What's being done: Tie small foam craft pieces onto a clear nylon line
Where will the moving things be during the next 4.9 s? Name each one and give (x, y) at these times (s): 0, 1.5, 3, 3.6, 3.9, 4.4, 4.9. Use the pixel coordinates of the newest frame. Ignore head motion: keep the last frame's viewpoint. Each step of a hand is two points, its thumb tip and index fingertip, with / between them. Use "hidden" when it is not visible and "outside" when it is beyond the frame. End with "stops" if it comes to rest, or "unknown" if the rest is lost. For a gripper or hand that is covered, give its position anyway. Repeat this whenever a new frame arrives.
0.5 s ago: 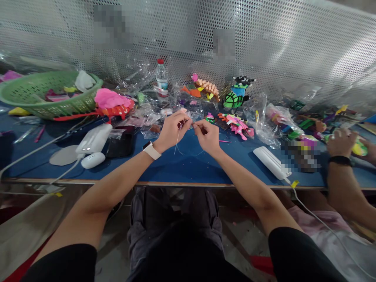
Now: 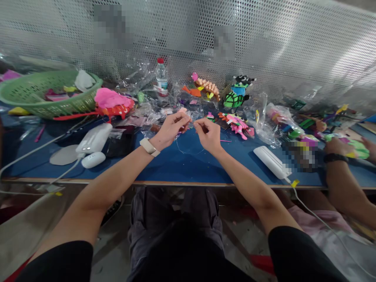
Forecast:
clear nylon line: (187, 153) (197, 145) (197, 144) (196, 148) (192, 154) stops
left hand: (194, 116)/(187, 126) (190, 124)/(189, 126) (193, 127)/(197, 127) (193, 130)/(191, 113) (194, 138)/(195, 117) (199, 135)/(196, 119) (191, 129)/(194, 122)
right hand: (193, 121)/(193, 128) (203, 115)/(202, 121) (203, 114)/(201, 121) (199, 115)/(199, 123) (194, 121)/(196, 128) (194, 124)/(194, 129) (196, 121)/(196, 128)

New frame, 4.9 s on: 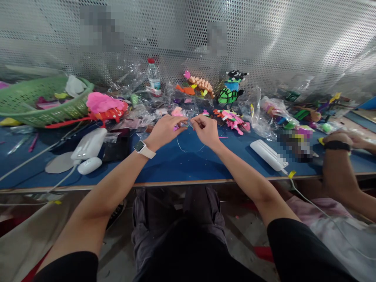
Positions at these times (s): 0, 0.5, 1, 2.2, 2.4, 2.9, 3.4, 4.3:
left hand: (187, 128)/(189, 121) (185, 120)/(181, 130) (184, 122)/(187, 123) (186, 122)/(188, 120) (185, 123)/(188, 120) (187, 123)/(188, 123) (186, 124)/(188, 121) (184, 119)/(186, 118)

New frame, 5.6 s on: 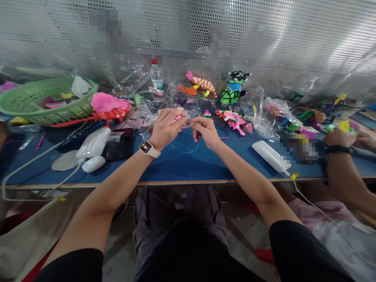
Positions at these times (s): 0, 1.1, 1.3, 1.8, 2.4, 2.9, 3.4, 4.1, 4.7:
clear nylon line: (186, 152) (187, 159) (189, 157) (190, 152) (189, 154) (187, 153) (188, 149) (189, 144) (186, 154)
left hand: (184, 121)/(188, 118) (190, 129)/(188, 133) (191, 127)/(187, 134) (190, 125)/(188, 126) (190, 126)/(187, 129) (189, 123)/(187, 126) (189, 129)/(187, 124) (188, 121)/(185, 120) (185, 123)/(186, 121)
right hand: (186, 121)/(189, 126) (186, 128)/(189, 135) (187, 127)/(190, 134) (188, 122)/(192, 128) (186, 123)/(192, 131) (187, 122)/(191, 131) (190, 120)/(193, 128) (187, 127)/(187, 132) (186, 120)/(190, 129)

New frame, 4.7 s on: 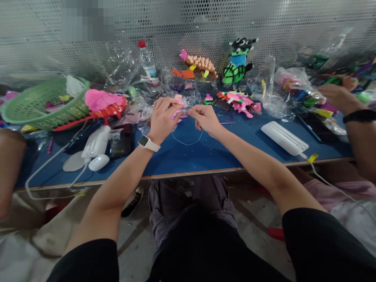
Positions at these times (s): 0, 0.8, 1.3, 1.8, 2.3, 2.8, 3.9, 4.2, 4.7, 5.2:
left hand: (183, 112)/(184, 109) (187, 113)/(186, 123) (192, 121)/(188, 107) (189, 115)/(182, 102) (194, 122)/(188, 114) (187, 108)/(184, 118) (183, 113)/(187, 112) stops

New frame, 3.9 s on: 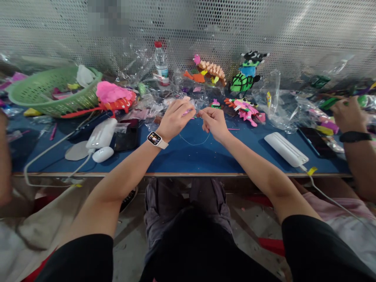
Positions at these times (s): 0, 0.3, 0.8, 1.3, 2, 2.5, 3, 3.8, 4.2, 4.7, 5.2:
left hand: (193, 114)/(196, 113) (193, 113)/(197, 113) (195, 113)/(197, 114) (194, 111)/(195, 113) (196, 110)/(195, 116) (200, 114)/(194, 116) (194, 104)/(191, 114) (193, 111)/(196, 111) (197, 111)/(195, 111) stops

